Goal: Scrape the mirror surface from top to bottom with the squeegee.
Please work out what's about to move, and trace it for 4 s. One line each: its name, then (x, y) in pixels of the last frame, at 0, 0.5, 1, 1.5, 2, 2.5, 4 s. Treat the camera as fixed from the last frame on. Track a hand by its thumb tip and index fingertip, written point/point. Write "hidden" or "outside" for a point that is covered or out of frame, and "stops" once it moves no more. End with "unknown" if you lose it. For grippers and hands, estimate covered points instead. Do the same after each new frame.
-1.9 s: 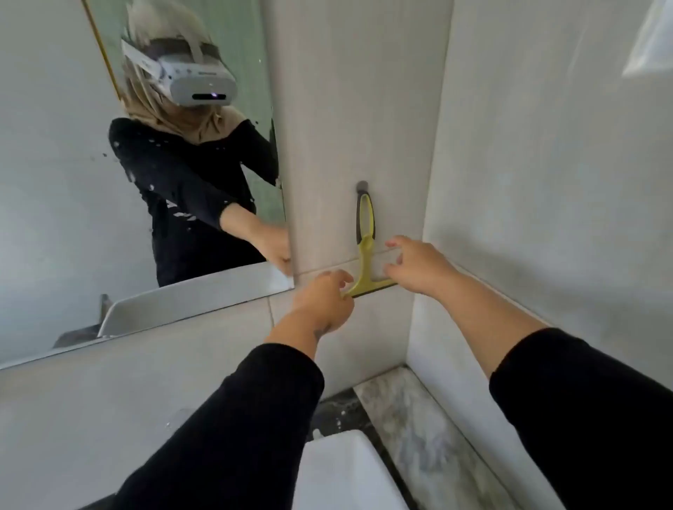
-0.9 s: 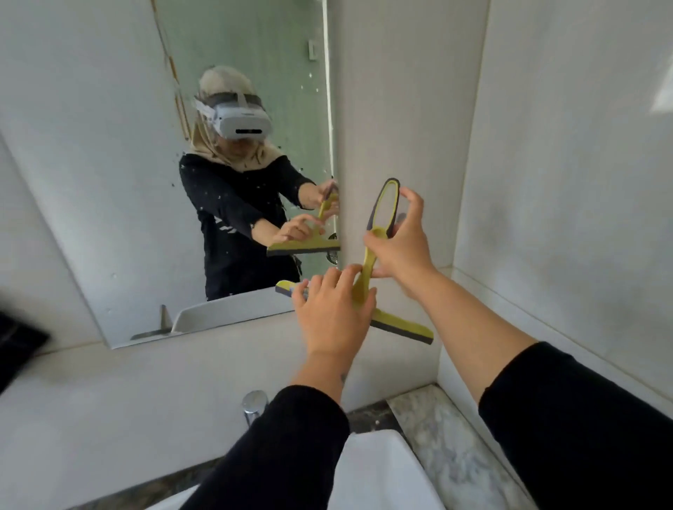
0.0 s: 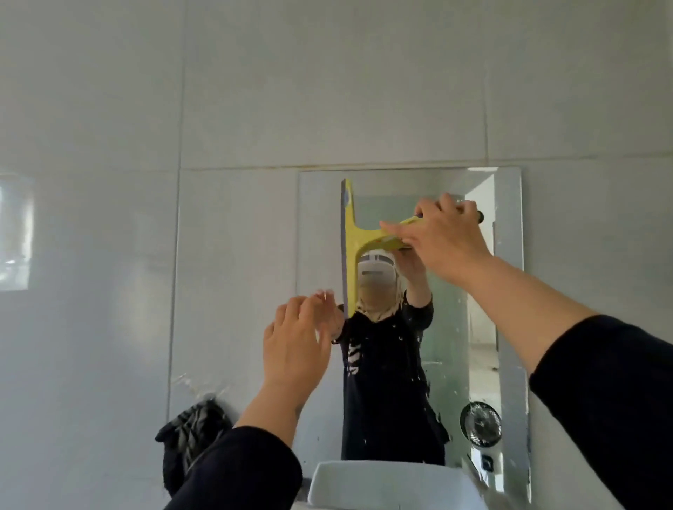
yellow squeegee: (376, 239) (328, 180) (380, 190) (462, 198) (502, 200) (512, 217) (363, 254)
left hand: (325, 325)/(319, 302) (358, 319)/(346, 276) (359, 323)/(346, 277) (394, 322)/(375, 279) (399, 329)/(379, 283) (401, 328)/(379, 283) (363, 357)/(338, 312)
right hand: (407, 226)/(376, 210) (355, 181)/(325, 160) (408, 196)/(382, 172) (498, 208)/(465, 181) (536, 215)/(508, 185) (513, 237)/(511, 207) (370, 275)/(362, 244)

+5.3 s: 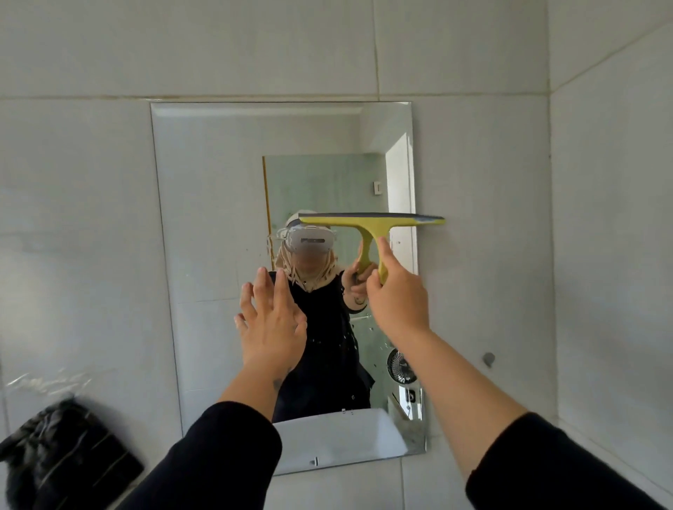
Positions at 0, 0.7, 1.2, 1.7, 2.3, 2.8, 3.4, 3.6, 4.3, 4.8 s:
yellow squeegee: (380, 237) (258, 247) (244, 266) (312, 268) (379, 281) (359, 308) (272, 333) (246, 346) (360, 342) (373, 372)
left hand: (302, 309)/(278, 268) (242, 351)/(205, 304) (210, 361)/(162, 320) (248, 346)/(218, 295) (278, 356)/(252, 305) (265, 362)/(244, 309) (206, 372)/(180, 323) (203, 375)/(178, 327) (263, 305)/(240, 264) (253, 314)/(236, 265)
right hand: (377, 265)/(379, 230) (256, 276)/(265, 236) (276, 287)/(241, 257) (339, 289)/(311, 261) (388, 318)/(377, 277) (337, 342)/(358, 302) (262, 369)/(275, 325) (254, 386)/(251, 340) (384, 379)/(363, 337) (365, 415)/(371, 369)

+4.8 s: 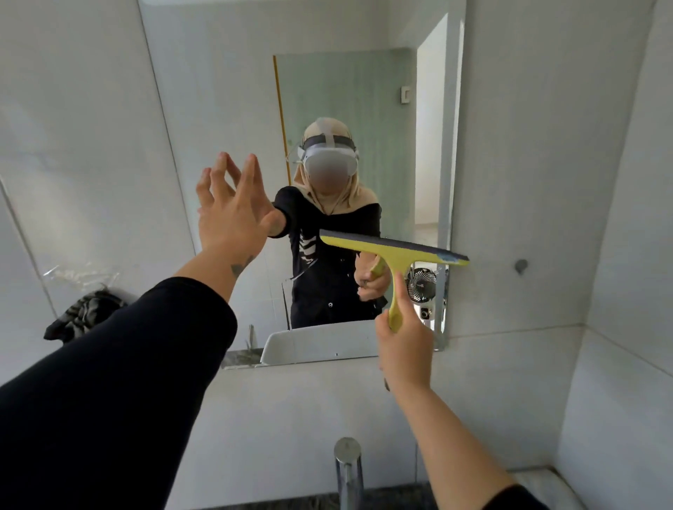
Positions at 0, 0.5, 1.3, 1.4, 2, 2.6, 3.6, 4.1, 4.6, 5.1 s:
yellow squeegee: (397, 271) (326, 290) (248, 320) (255, 323) (356, 316) (388, 341) (293, 382) (276, 398) (292, 416) outside
left hand: (271, 212)/(248, 156) (250, 221)/(223, 166) (256, 240)/(221, 189) (261, 242)/(223, 192) (290, 262)/(252, 210) (287, 266)/(253, 212) (266, 261)/(232, 206) (264, 263)/(238, 217) (268, 333)/(247, 284) (295, 418)/(278, 372)
right hand: (386, 311)/(395, 268) (314, 325)/(335, 285) (283, 352)/(267, 305) (307, 347)/(274, 305) (408, 341)/(366, 303) (393, 380)/(393, 334) (285, 417)/(308, 374) (278, 428)/(293, 381) (311, 444)/(308, 394) (342, 500)/(318, 495)

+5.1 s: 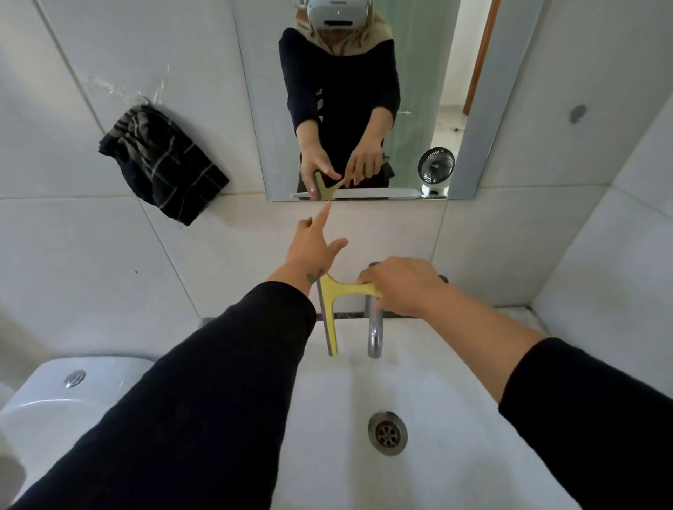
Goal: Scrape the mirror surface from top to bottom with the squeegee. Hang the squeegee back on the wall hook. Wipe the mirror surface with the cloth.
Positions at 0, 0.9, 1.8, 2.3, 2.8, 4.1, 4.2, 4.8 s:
yellow squeegee: (349, 289) (495, 228) (576, 185) (567, 190) (557, 176) stops
black plaid cloth: (163, 163) (163, 163) (163, 163) (163, 163) (163, 163) outside outside outside
left hand: (342, 237)/(325, 201) (415, 223)/(415, 225) (495, 232)/(498, 215) (482, 230)/(479, 208) (261, 184)/(255, 165) outside outside outside
right hand: (383, 290)/(362, 288) (523, 153)/(554, 126) (561, 142)/(580, 121) (538, 162)/(568, 130) (301, 162)/(297, 138) outside outside outside

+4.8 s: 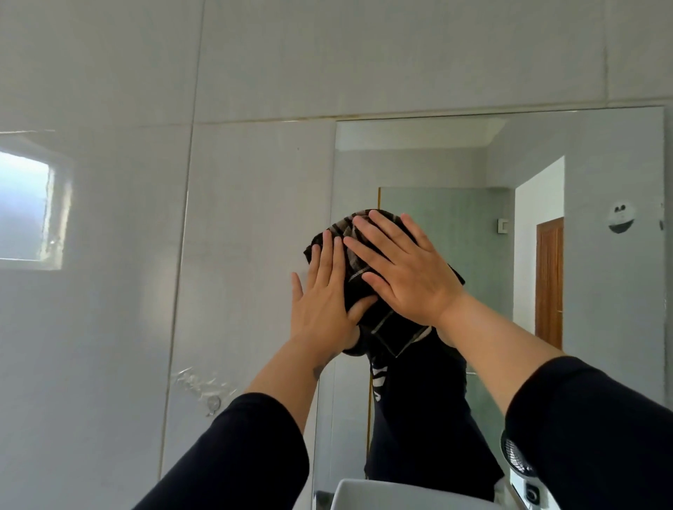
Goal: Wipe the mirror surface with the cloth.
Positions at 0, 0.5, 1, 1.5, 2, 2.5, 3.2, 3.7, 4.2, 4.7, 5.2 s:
black plaid cloth: (381, 279) (360, 192) (419, 190) (584, 197) (407, 215) (376, 273) (555, 316) (467, 315) (343, 312) (422, 365) (574, 431)
left hand: (374, 288)/(337, 234) (358, 312)/(313, 267) (365, 318)/(320, 264) (379, 328)/(326, 264) (378, 339)/(314, 284) (384, 399)/(314, 346) (397, 414)/(333, 344) (398, 413)/(332, 345) (356, 422)/(301, 364) (374, 454)/(337, 376) (374, 456)/(366, 372)
right hand: (363, 271)/(352, 236) (340, 175)/(333, 144) (411, 175)/(412, 144) (622, 177)/(626, 152) (400, 214)/(409, 179) (360, 286)/(359, 237) (558, 321)/(579, 275) (458, 323)/(474, 276) (328, 332)/(330, 284) (412, 386)/(407, 332) (559, 441)/(578, 393)

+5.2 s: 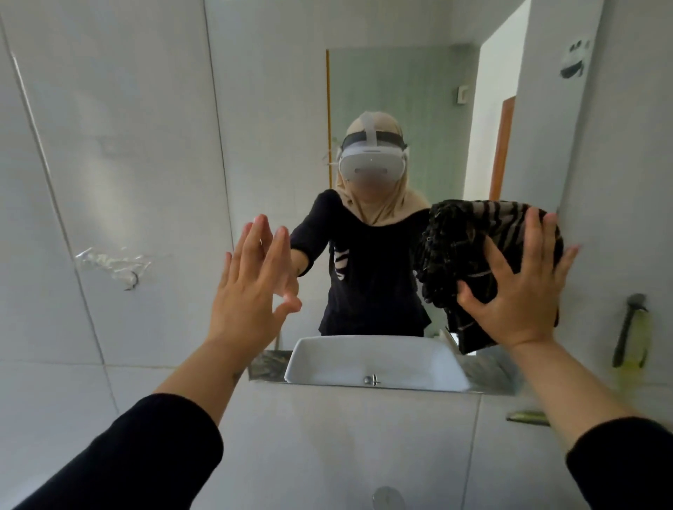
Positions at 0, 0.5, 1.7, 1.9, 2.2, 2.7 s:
black plaid cloth: (486, 271) (358, 278) (469, 339) (455, 356) (371, 344) (276, 347)
left hand: (297, 304)/(279, 228) (251, 248)/(248, 196) (311, 254)/(291, 198) (312, 254)/(291, 199) (312, 253)/(295, 202) (220, 350)/(222, 339)
right hand: (459, 269)/(482, 225) (332, 283)/(333, 236) (440, 340)/(452, 298) (428, 356)/(445, 315) (347, 356)/(346, 311) (264, 364)/(246, 313)

